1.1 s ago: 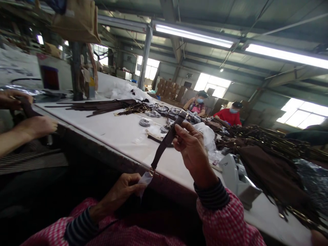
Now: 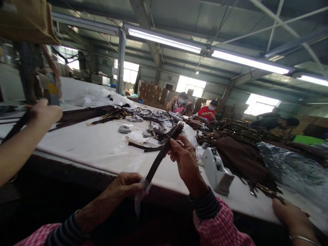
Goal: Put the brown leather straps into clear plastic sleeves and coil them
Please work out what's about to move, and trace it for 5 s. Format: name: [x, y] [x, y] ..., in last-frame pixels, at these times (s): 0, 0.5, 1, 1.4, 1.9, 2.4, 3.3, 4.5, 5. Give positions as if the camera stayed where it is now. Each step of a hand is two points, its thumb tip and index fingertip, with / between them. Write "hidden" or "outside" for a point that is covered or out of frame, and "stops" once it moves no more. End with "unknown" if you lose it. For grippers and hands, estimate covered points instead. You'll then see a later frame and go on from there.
brown leather strap with metal clasps: [161, 156] [163, 153] [161, 156] [158, 159] [156, 173] [157, 177] [157, 176] [161, 165] [159, 161]
clear plastic sleeve: [140, 195] [134, 199] [140, 191] [140, 189] [136, 194] [143, 187] [140, 193] [138, 192] [135, 200]
left hand: [148, 185]/[147, 194] [152, 186]/[150, 179] [155, 186]/[156, 178] [154, 190]/[156, 173] [149, 196]/[150, 183] [153, 196]/[154, 182] [151, 205]/[145, 205] [156, 190]/[154, 192] [159, 183]/[157, 188]
right hand: [170, 140]/[172, 141] [169, 141]/[173, 144] [160, 155]/[162, 155] [154, 166]/[156, 165] [156, 169]/[154, 170] [155, 180]/[152, 176] [157, 169]/[157, 170] [153, 168]/[155, 170] [153, 164]/[152, 166]

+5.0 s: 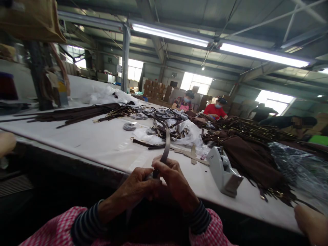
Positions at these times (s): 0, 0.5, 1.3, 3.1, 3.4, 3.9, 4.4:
brown leather strap with metal clasps: [163, 159] [157, 162] [150, 167] [147, 72] [155, 58] [133, 107] [151, 117]
clear plastic sleeve: [139, 197] [134, 193] [132, 193] hidden [99, 156] [127, 130] [149, 125]
left hand: [164, 181]/[161, 186] [151, 167]/[148, 177] [140, 170]/[138, 184] unknown
right hand: [158, 162]/[156, 163] [163, 148]/[161, 151] [159, 141]/[151, 141] [175, 25]/[168, 40] outside unknown

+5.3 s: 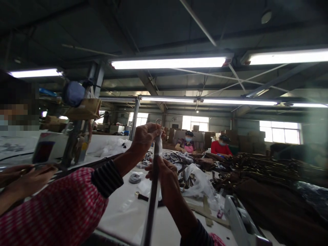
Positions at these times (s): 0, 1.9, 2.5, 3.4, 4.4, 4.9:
brown leather strap with metal clasps: [154, 184] [173, 214] [171, 192] [160, 220] [146, 202] [141, 218]
clear plastic sleeve: [153, 191] [172, 221] [171, 198] [160, 220] [147, 202] [143, 218]
right hand: [160, 154]/[151, 161] [157, 180]/[158, 194] [164, 181]/[162, 183] [164, 217]/[163, 204] [154, 204]/[151, 203] [152, 213]/[148, 226]

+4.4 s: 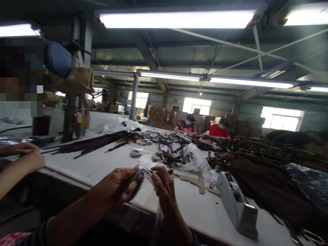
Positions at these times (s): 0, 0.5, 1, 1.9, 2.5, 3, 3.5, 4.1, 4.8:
brown leather strap with metal clasps: [145, 175] [140, 188] [141, 182] [146, 185] [154, 165] [154, 181] [164, 165] [157, 164] [151, 172]
clear plastic sleeve: [147, 175] [142, 188] [143, 184] [147, 186] [154, 165] [158, 182] [165, 168] [158, 164] [156, 172]
left hand: [142, 167]/[140, 180] [147, 175]/[146, 187] unknown
right hand: [153, 177]/[150, 176] [151, 184]/[147, 194] [140, 199]/[134, 210] [152, 187]/[154, 185] [157, 169]/[149, 171] [174, 180]/[173, 169] [169, 171]/[158, 176] [159, 176]/[153, 184] [173, 188]/[172, 183]

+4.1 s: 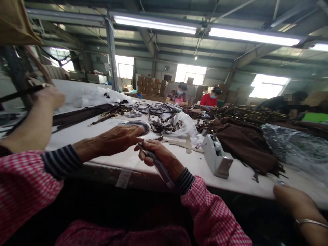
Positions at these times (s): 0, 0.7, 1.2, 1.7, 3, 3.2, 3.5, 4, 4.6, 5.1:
brown leather strap with metal clasps: [141, 131] [134, 139] [129, 124] [137, 135] [147, 153] [155, 156] [146, 137] [149, 111] [148, 105] [122, 130]
clear plastic sleeve: [142, 131] [140, 138] [129, 124] [136, 135] [147, 153] [155, 156] [142, 134] [146, 111] [147, 102] [121, 127]
left hand: [141, 139]/[140, 141] [129, 112]/[119, 133] [120, 67]/[122, 84] [120, 78]/[110, 93] [132, 120]/[121, 120] [125, 117]/[113, 119] [99, 109]/[84, 115] [77, 125]/[76, 135] [92, 106]/[88, 122] [33, 28]/[33, 35]
right hand: [143, 142]/[137, 149] [160, 151]/[159, 148] [152, 132]/[154, 136] [138, 90]/[138, 106] [133, 113]/[144, 126] [143, 124]/[154, 135] [154, 146]/[158, 149] [170, 111]/[170, 121] [156, 117]/[160, 124] [147, 168]/[148, 171]

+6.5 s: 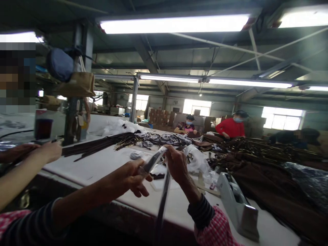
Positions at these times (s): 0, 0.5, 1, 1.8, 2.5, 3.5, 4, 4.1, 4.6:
brown leather strap with metal clasps: [161, 153] [161, 157] [147, 176] [159, 168] [163, 175] [151, 166] [144, 176] [140, 180] [150, 149]
clear plastic sleeve: [161, 152] [161, 155] [147, 176] [159, 168] [165, 178] [152, 166] [147, 176] [144, 177] [152, 151]
left hand: [153, 174]/[152, 174] [154, 169]/[155, 178] [157, 159]/[157, 165] [161, 152]/[160, 166] [164, 178]/[158, 184] [155, 173]/[156, 175] unknown
right hand: [165, 149]/[161, 149] [164, 153]/[159, 153] [144, 184]/[137, 190] [162, 162]/[160, 169] [175, 179]/[176, 172] [165, 182]/[159, 200] [167, 181]/[165, 178] [164, 179]/[161, 184] [158, 181]/[153, 181]

